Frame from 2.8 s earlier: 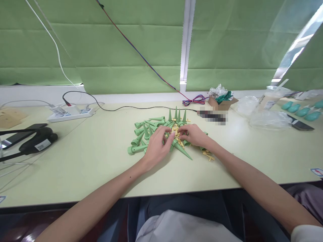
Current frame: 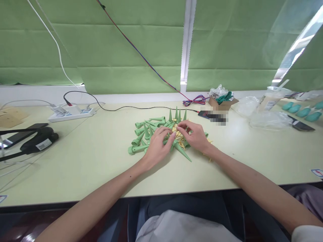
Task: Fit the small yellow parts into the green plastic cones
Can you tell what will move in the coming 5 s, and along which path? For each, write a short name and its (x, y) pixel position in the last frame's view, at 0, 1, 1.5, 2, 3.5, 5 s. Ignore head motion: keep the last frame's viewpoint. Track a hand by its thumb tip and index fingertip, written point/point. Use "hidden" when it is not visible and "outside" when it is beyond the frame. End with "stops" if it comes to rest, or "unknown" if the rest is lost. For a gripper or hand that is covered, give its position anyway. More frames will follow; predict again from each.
green plastic cone: hidden hidden hidden (171, 147) (171, 147) (169, 140)
left hand: (175, 133)/(175, 137) (176, 135)/(178, 136) (176, 134)/(178, 133) (176, 135)/(176, 132) (175, 134)/(174, 130) (175, 138)/(174, 142)

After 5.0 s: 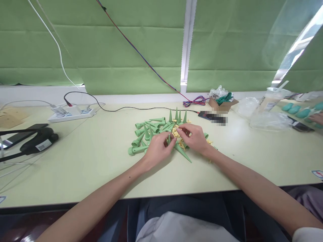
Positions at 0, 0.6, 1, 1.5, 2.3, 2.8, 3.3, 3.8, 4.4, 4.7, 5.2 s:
green plastic cone: (170, 141) (171, 143) (171, 145) (169, 137) (169, 137) (169, 137) (170, 137) (169, 136) (170, 135) (174, 130) (175, 132)
left hand: (175, 139)/(174, 143) (176, 145)/(173, 147) (176, 136)/(172, 144) (169, 126)/(169, 135) (170, 127)/(169, 134) (172, 130)/(171, 136) (173, 132)/(173, 136) (174, 134)/(175, 136) (174, 136)/(177, 136) (173, 134)/(176, 131) (171, 128)/(172, 138)

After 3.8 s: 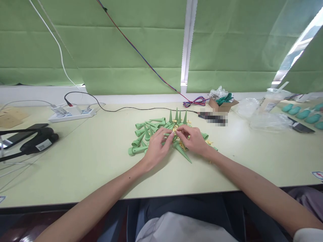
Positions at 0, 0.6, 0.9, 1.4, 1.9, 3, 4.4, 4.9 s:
green plastic cone: (169, 136) (170, 136) (175, 131) (175, 132) (176, 138) (174, 133) (176, 131) (175, 135)
left hand: (174, 134)/(175, 136) (175, 136)/(178, 136) (174, 134)/(176, 131) (171, 129)/(173, 139) (176, 133)/(174, 142) (176, 137)/(170, 142) (174, 135)/(173, 134) (174, 131)/(172, 144)
right hand: (177, 132)/(177, 136) (178, 132)/(180, 135) (179, 129)/(180, 132) stops

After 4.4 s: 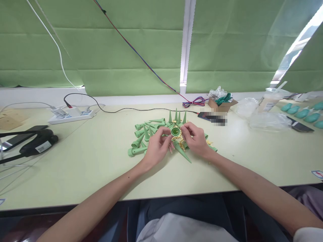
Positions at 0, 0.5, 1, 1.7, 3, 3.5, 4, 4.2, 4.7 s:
left hand: (173, 135)/(173, 135) (174, 132)/(172, 144) (178, 138)/(176, 142) (178, 140)/(173, 139) (175, 139)/(174, 139) (175, 138)/(173, 141) (174, 138)/(176, 135) (173, 135)/(171, 138) (175, 135)/(171, 146)

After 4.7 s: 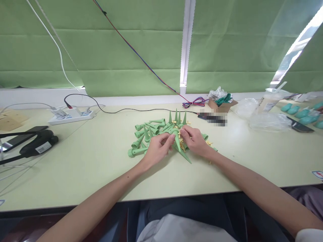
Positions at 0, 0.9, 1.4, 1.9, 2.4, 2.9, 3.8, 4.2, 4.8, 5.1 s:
green plastic cone: (177, 138) (176, 135) (176, 131) (175, 132) (174, 135) (176, 135) (174, 136) (175, 131) (178, 140) (179, 143)
left hand: (175, 135)/(171, 146) (178, 140)/(173, 140) (177, 139)/(174, 142) (170, 128)/(178, 145) (171, 131)/(179, 146) (176, 136)/(175, 145) (176, 140)/(176, 141) (175, 136)/(172, 134) (177, 135)/(176, 145) (178, 139)/(172, 144)

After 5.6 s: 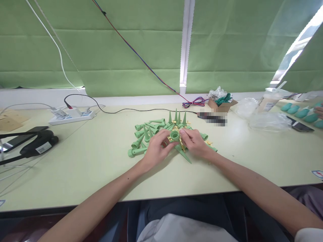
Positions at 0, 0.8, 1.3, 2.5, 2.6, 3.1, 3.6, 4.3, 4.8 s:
green plastic cone: (175, 136) (173, 136) (174, 137) (173, 136) (173, 136) (174, 137) (173, 134) (176, 137) (178, 142)
left hand: (178, 142)/(173, 139) (175, 131)/(176, 145) (175, 133)/(175, 144) (176, 140)/(173, 141) (176, 141)/(174, 140) (176, 141)/(176, 137) (176, 138)/(173, 133) (174, 133)/(175, 146) (177, 137)/(173, 145)

